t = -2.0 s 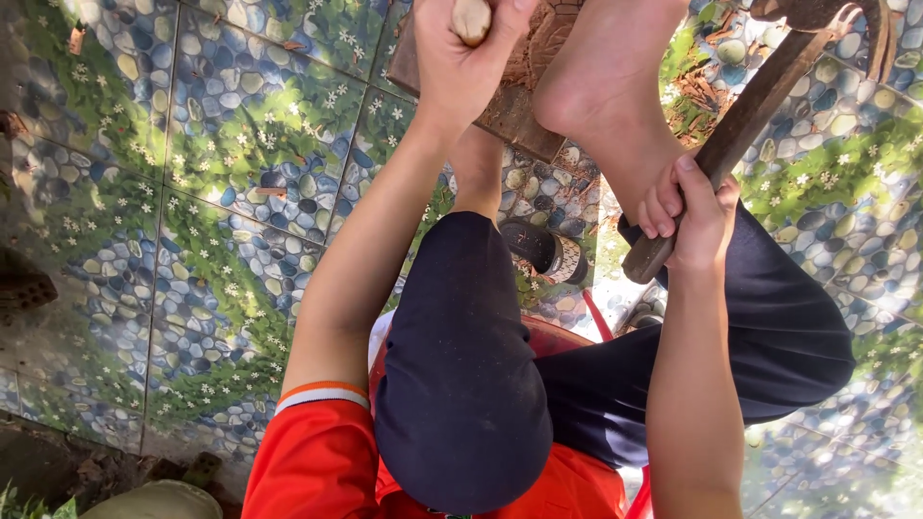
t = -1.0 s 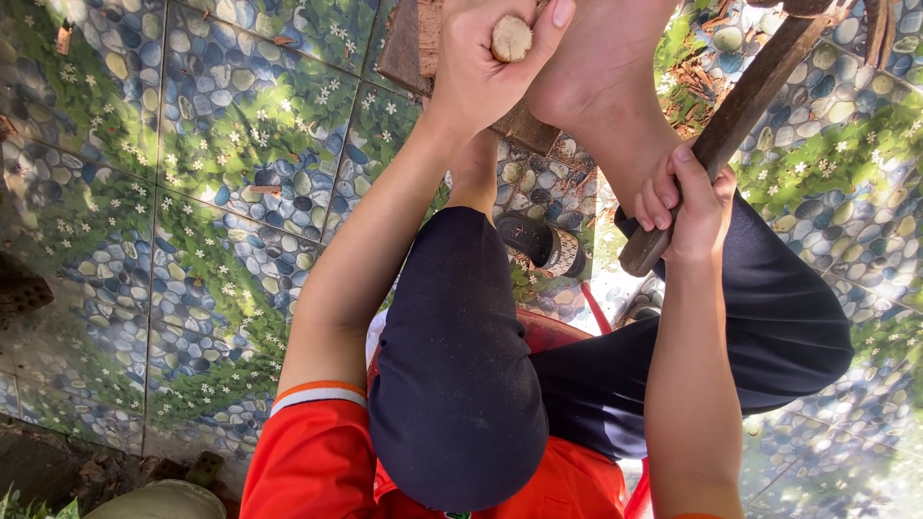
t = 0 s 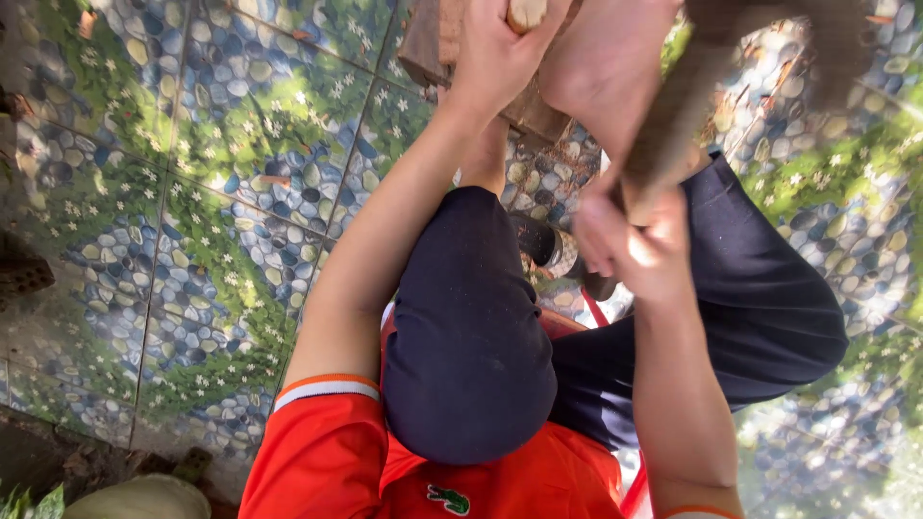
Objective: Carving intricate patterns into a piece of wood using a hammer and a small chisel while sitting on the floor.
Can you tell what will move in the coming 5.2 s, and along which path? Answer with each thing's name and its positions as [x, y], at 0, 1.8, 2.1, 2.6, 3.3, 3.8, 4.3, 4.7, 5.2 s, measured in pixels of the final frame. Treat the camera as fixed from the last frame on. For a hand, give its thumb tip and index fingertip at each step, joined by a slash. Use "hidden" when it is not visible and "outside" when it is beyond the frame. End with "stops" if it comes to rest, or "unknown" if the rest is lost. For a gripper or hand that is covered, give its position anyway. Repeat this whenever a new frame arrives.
claw hammer with wooden handle: [689, 101] [745, 130] [617, 125] [616, 130] [595, 112] [706, 133] [800, 103] [809, 122] [786, 113]
small wooden-handled chisel: hidden [541, 15] [539, 15] [536, 6] [539, 21] [539, 15] outside outside outside
right hand: [588, 197]/[600, 186] [613, 231]/[623, 253] [569, 216]/[588, 236] [558, 212]/[584, 242] [561, 195]/[600, 221] [583, 216]/[628, 239] [706, 174]/[718, 188] [725, 169]/[739, 202] [705, 164]/[726, 213]

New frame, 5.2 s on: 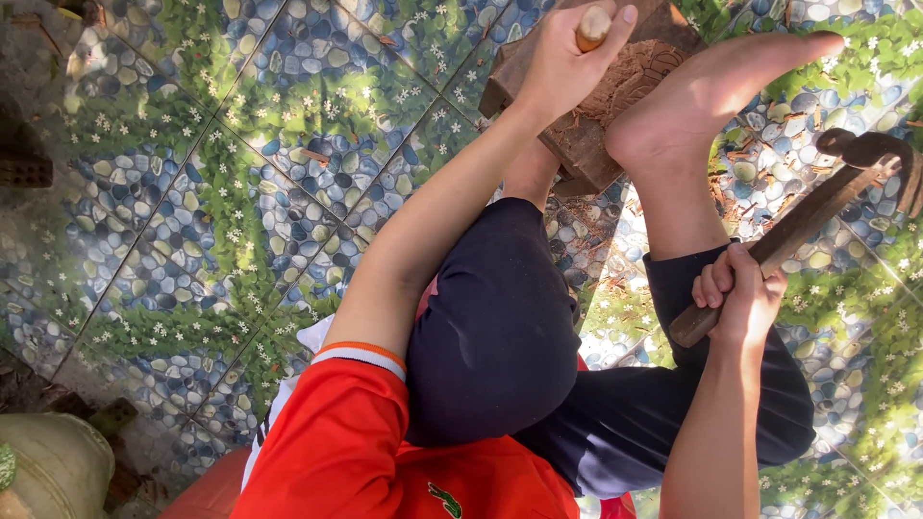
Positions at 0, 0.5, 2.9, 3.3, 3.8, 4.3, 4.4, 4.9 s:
claw hammer with wooden handle: [808, 216] [670, 162] [674, 134] [734, 136] [824, 238] [658, 148] [716, 151] [794, 200]
small wooden-handled chisel: [588, 35] [640, 81] [595, 48] [607, 40] [626, 51] [616, 57] [614, 59] [599, 65]
left hand: [627, 14]/[579, 50] [653, 68]/[638, 85] [631, 41]/[594, 72] [650, 40]/[604, 64] [652, 52]/[631, 61] [648, 56]/[606, 75] [646, 56]/[598, 72] [634, 62]/[621, 64]
right hand: [729, 243]/[739, 288] [613, 214]/[631, 225] [611, 196]/[643, 232] [645, 201]/[660, 239] [663, 237]/[679, 274] [607, 211]/[632, 235] [634, 212]/[652, 232] [707, 243]/[717, 261]

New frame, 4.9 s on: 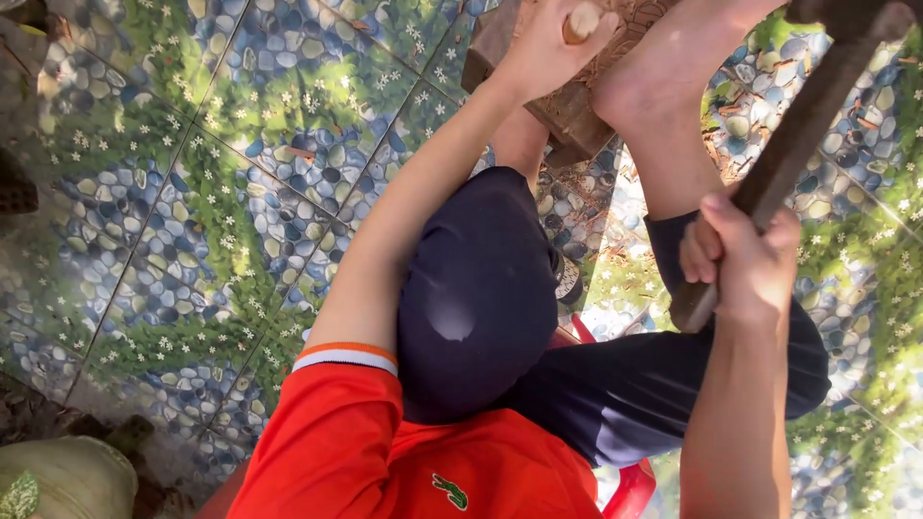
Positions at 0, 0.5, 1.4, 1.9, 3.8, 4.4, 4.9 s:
claw hammer with wooden handle: [790, 144] [818, 211] [804, 206] [801, 204] [712, 113] [808, 151] [817, 179]
small wooden-handled chisel: [578, 26] [531, 29] [530, 5] [532, 10] [555, 26] [535, 18] [519, 11]
left hand: [615, 19]/[601, 23] outside outside outside/[529, 25] [586, 16]/[590, 1] unknown
right hand: [704, 198]/[715, 215] [754, 240]/[761, 263] [738, 232]/[746, 274] [737, 232]/[746, 269] [588, 190]/[609, 218] [738, 189]/[748, 197] [757, 207]/[761, 219]

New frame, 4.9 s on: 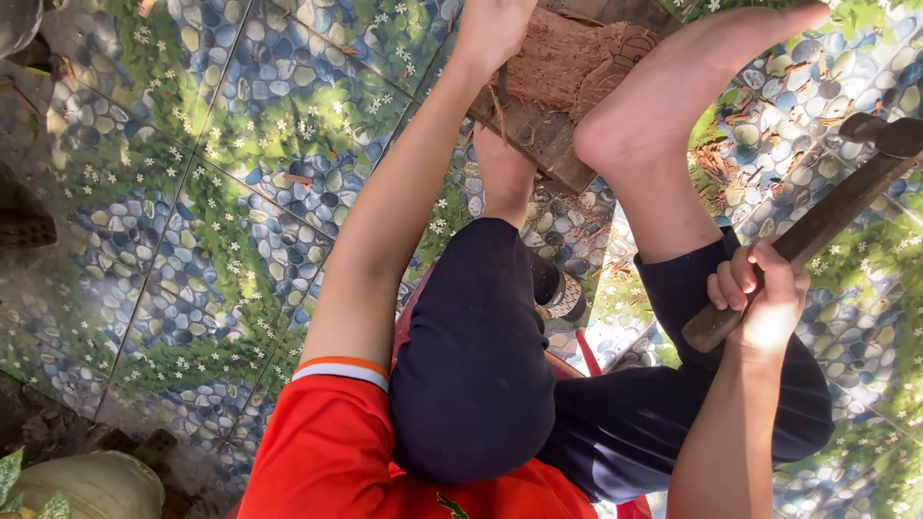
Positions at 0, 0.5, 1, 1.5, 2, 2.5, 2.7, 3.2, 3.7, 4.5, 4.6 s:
claw hammer with wooden handle: [819, 223] [810, 225] [801, 224] [757, 211] [727, 168] [811, 265] [795, 256] [774, 247] [756, 241] [677, 249] [648, 239]
small wooden-handled chisel: [502, 50] [460, 36] [483, 44] [517, 70] [433, 39] [464, 74] [475, 78] [457, 71] [465, 108] [475, 119] [499, 118]
left hand: outside outside/[478, 48] [527, 28]/[492, 65] [557, 59]/[520, 87] [466, 1]/[449, 51] [510, 47]/[472, 84] [527, 53]/[483, 87] [514, 55]/[481, 95] [513, 81]/[469, 115] [518, 93]/[485, 129] [539, 96]/[498, 128]
right hand: [756, 249]/[759, 262] [744, 252]/[745, 268] [736, 250]/[740, 285] [659, 267]/[675, 286] [644, 236]/[666, 273] [736, 287]/[738, 298] [721, 281]/[722, 296] [686, 287]/[686, 303] [674, 284]/[679, 301] [604, 301]/[617, 322] [580, 299]/[601, 325]

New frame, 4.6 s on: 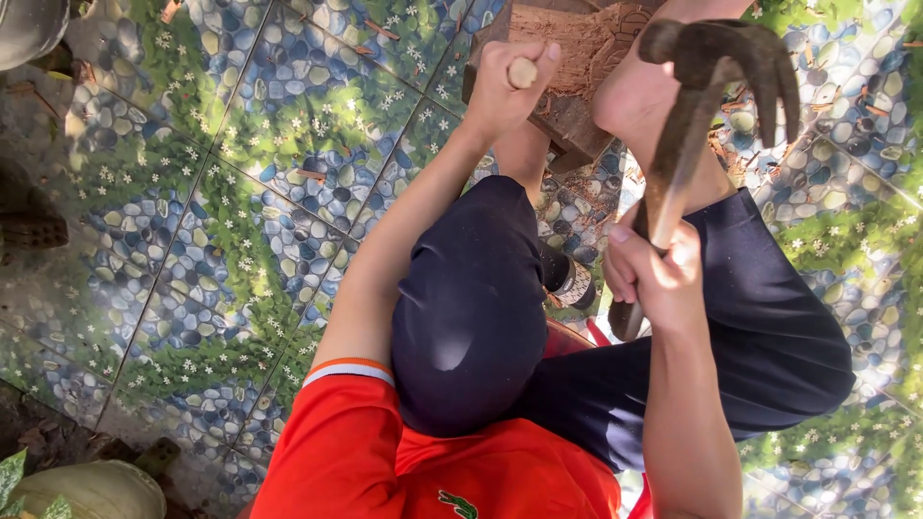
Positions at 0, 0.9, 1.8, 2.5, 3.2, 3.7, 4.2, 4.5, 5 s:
claw hammer with wooden handle: [674, 161] [729, 127] [819, 193] [814, 189] [814, 194] [812, 195] [813, 195] [813, 197] [822, 197]
small wooden-handled chisel: [521, 75] [511, 10] [480, 106] [496, 107] [499, 116] [490, 121] [492, 111] [495, 112] [500, 123]
left hand: [559, 50]/[519, 87] outside [494, 99]/[499, 87] [499, 110]/[491, 103] [494, 119]/[492, 106] [501, 117]/[491, 117] [495, 114]/[494, 112] [498, 114]/[495, 115] [502, 124]/[501, 125]
right hand: [609, 228]/[631, 253] [665, 193]/[690, 233] [764, 222]/[765, 224] [757, 218]/[762, 238] [757, 222]/[760, 226] [759, 223]/[762, 233] stops

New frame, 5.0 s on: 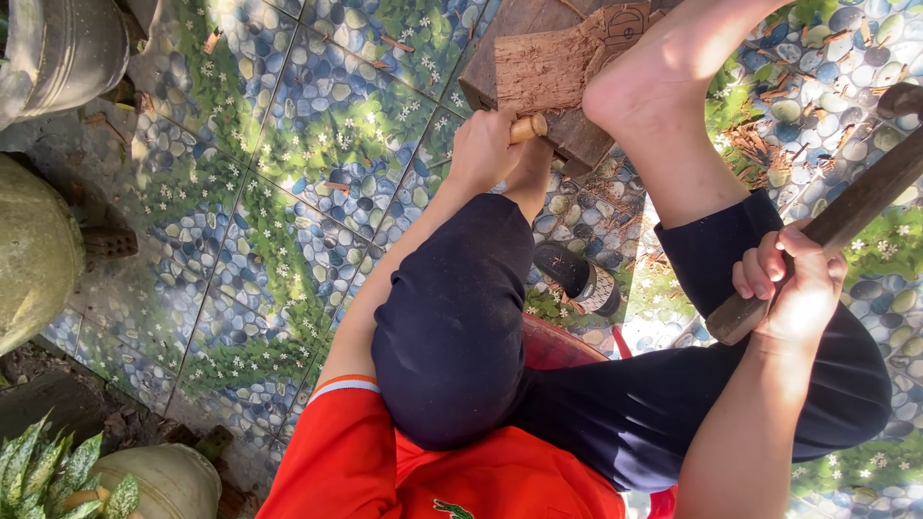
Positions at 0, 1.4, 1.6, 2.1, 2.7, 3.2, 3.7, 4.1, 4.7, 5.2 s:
small wooden-handled chisel: [505, 136] [538, 139] [471, 110] [493, 81] [508, 83] [487, 87] [493, 83] [503, 93] [476, 85] [454, 78]
left hand: [508, 137]/[505, 138] [578, 137]/[532, 147] [494, 105]/[480, 118] [541, 68]/[509, 88] [524, 81]/[512, 77] [504, 87]/[493, 87] [510, 75]/[514, 81] [514, 87]/[506, 92] [495, 77]/[490, 90] [485, 66]/[479, 76]

